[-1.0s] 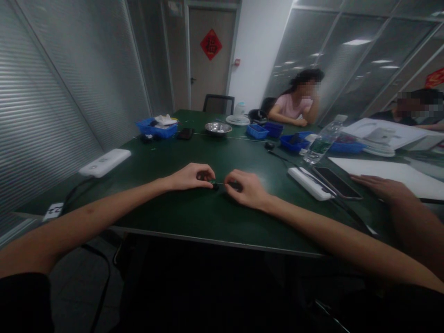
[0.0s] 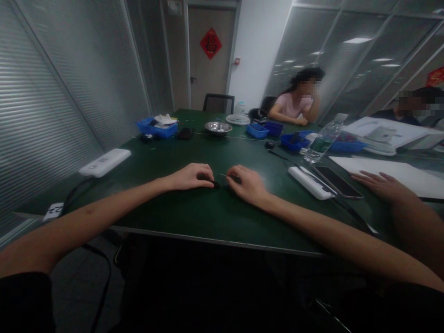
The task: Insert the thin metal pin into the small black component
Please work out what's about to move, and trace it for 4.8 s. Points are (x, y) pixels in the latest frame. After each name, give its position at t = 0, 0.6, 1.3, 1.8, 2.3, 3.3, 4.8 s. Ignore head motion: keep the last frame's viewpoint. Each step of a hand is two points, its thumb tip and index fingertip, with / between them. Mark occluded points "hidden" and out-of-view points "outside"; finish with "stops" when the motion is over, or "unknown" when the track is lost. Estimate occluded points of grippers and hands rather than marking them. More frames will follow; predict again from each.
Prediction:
small black component: (216, 184) (203, 180) (160, 149) (161, 150) (161, 150) (161, 149) (171, 152)
left hand: (214, 187)/(215, 184) (199, 182)/(203, 179) (157, 154)/(156, 149) (155, 155)/(149, 156) (157, 151)/(153, 147) (162, 150)/(161, 148) (171, 154)/(173, 152)

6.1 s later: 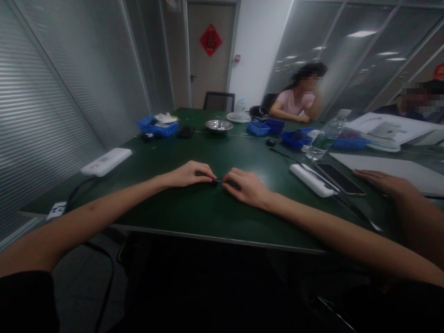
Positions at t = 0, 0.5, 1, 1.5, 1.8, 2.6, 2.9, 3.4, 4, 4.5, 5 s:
small black component: (214, 181) (216, 185) (216, 182) (215, 181) (217, 184) (216, 183) (216, 181) (217, 183) (217, 185) (218, 183) (211, 202)
tiny green insert: hidden hidden hidden (214, 178) hidden hidden hidden hidden (217, 181) (212, 201) (212, 201)
left hand: (212, 184)/(218, 181) (213, 184)/(220, 184) (217, 186)/(226, 168) (212, 183)/(214, 178) (213, 184)/(217, 182) (215, 183)/(226, 181) (214, 183)/(223, 173) (213, 185)/(225, 173) (213, 186)/(225, 167) (214, 185)/(225, 166) (208, 203)/(219, 203)
right hand: (226, 187)/(223, 184) (225, 189)/(222, 185) (226, 182)/(225, 180) (228, 184)/(227, 182) (227, 187)/(225, 184) (224, 189)/(222, 186) (226, 186)/(224, 184) (226, 187)/(224, 184) (226, 187)/(225, 185) (227, 185)/(226, 183) (232, 177)/(230, 178)

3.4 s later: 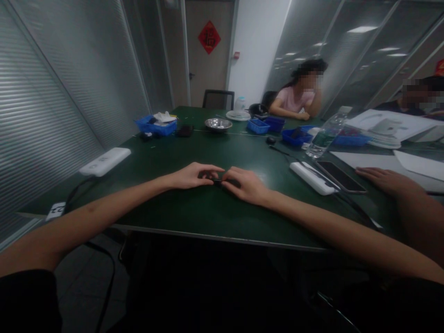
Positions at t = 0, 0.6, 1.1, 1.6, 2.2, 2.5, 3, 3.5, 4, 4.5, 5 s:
small black component: (216, 182) (216, 184) (217, 182) (211, 201) (179, 153) (167, 144) (171, 152) (164, 151) stops
tiny green insert: hidden (216, 180) (212, 200) (212, 200) (212, 200) (212, 200) hidden hidden hidden hidden hidden
left hand: (213, 184)/(225, 172) (213, 185)/(225, 166) (213, 184)/(224, 165) (208, 202)/(219, 202) (179, 156)/(184, 152) (165, 147)/(168, 144) (176, 154)/(177, 154) (164, 143)/(164, 141) (164, 145)/(163, 143) (165, 150)/(166, 147) (164, 151)/(165, 148)
right hand: (225, 185)/(223, 183) (226, 186)/(224, 184) (226, 183)/(225, 181) (231, 176)/(230, 176) (230, 178)/(229, 177) (230, 179)/(229, 178) stops

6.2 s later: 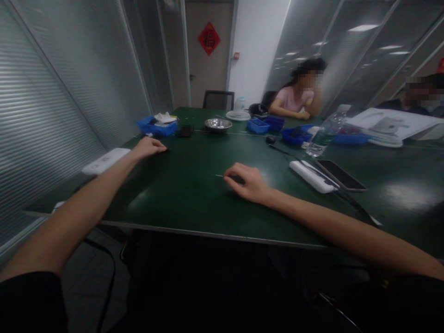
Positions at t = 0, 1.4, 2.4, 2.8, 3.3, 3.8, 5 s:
small black component: (166, 150) (212, 180) (216, 185) (216, 182) (216, 179) (207, 170) (170, 150)
left hand: (167, 150)/(165, 149) (211, 181)/(215, 179) (215, 186)/(218, 186) (215, 186)/(224, 167) (215, 183)/(217, 179) (207, 171)/(212, 166) (172, 151)/(171, 148)
right hand: (227, 180)/(226, 178) (227, 184)/(224, 180) (222, 187)/(218, 184) (225, 177)/(224, 177) (229, 172)/(228, 173) (228, 173)/(227, 174) (227, 177)/(227, 177)

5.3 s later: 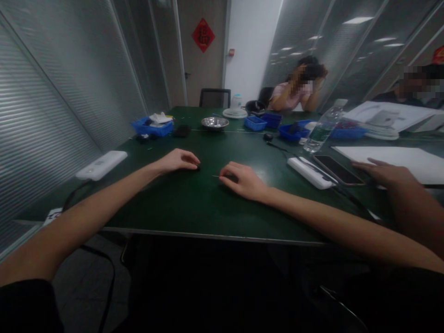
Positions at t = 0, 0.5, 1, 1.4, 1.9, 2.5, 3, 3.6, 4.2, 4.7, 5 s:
small black component: (198, 167) (209, 177) (210, 179) (212, 181) (210, 179) (213, 172) (170, 151) stops
left hand: (195, 169)/(198, 163) (206, 180)/(214, 173) (206, 179)/(213, 175) (209, 183)/(216, 179) (207, 180)/(215, 168) (209, 174)/(213, 170) (168, 153)/(170, 149) (168, 154)/(172, 148) (169, 151)/(172, 149) stops
right hand: (222, 180)/(221, 178) (224, 183)/(221, 179) (224, 183)/(221, 180) (223, 185)/(220, 181) (227, 174)/(226, 173) (228, 171)/(227, 171) (228, 173)/(226, 172) stops

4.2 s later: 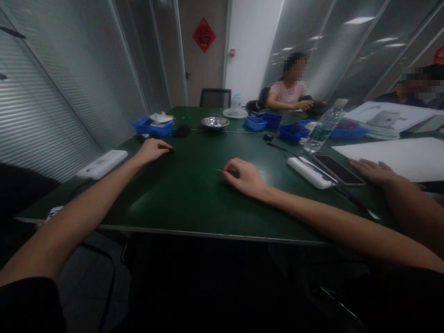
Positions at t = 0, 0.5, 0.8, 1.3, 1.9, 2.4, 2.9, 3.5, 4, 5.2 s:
small black component: (171, 150) (171, 149) (171, 150) (171, 150) (169, 152) (163, 153) (160, 152) (159, 153) (160, 152) (209, 180)
left hand: (169, 151)/(172, 148) (169, 150)/(174, 149) (171, 150)/(173, 149) (169, 152)/(173, 149) (169, 153)/(172, 150) (164, 154)/(165, 153) (162, 153)/(161, 152) (162, 151)/(162, 152) (166, 149)/(163, 152) (210, 182)/(211, 180)

